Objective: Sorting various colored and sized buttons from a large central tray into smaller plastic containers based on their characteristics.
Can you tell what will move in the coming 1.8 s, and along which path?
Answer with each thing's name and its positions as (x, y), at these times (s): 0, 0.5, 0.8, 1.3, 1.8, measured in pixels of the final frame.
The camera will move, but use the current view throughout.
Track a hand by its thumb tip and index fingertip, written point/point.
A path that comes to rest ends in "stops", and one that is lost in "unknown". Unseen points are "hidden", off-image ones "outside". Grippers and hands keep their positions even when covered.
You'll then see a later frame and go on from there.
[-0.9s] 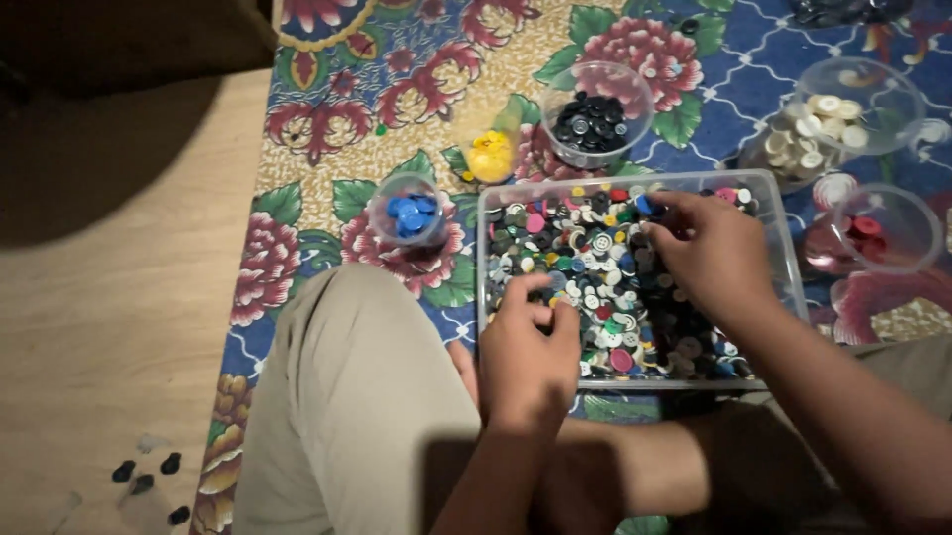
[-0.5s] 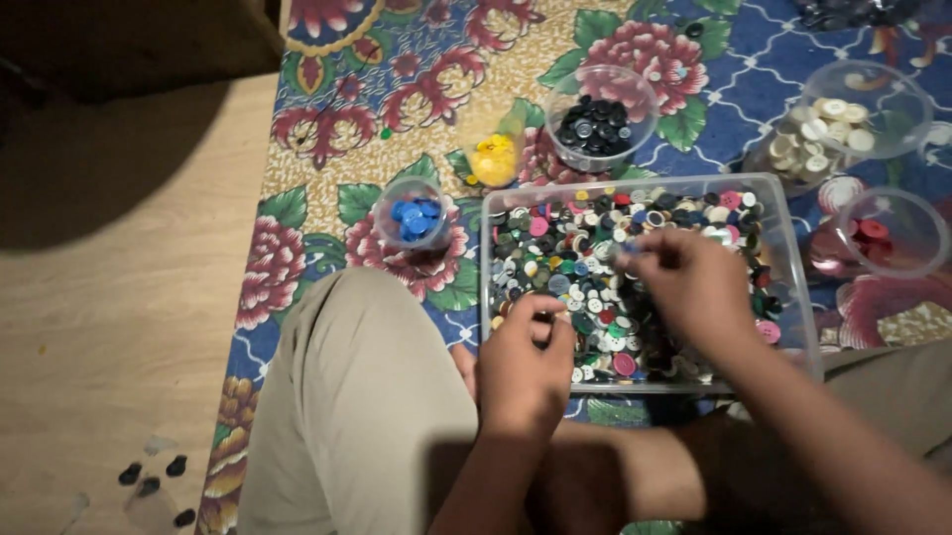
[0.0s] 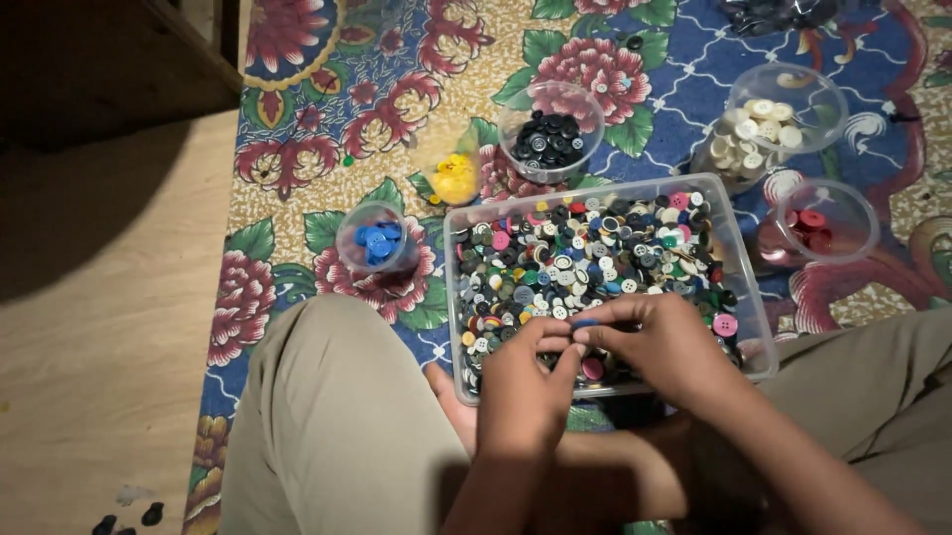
small blue button: (583, 322) (477, 275) hidden hidden hidden
left hand: (574, 353)/(571, 335) (471, 293)/(497, 306) (352, 226)/(360, 233) (512, 369)/(500, 330) (530, 337)/(545, 300)
right hand: (590, 340)/(580, 328) (607, 333)/(598, 303) (626, 340)/(617, 300) (651, 397)/(612, 387) (689, 369)/(627, 320)

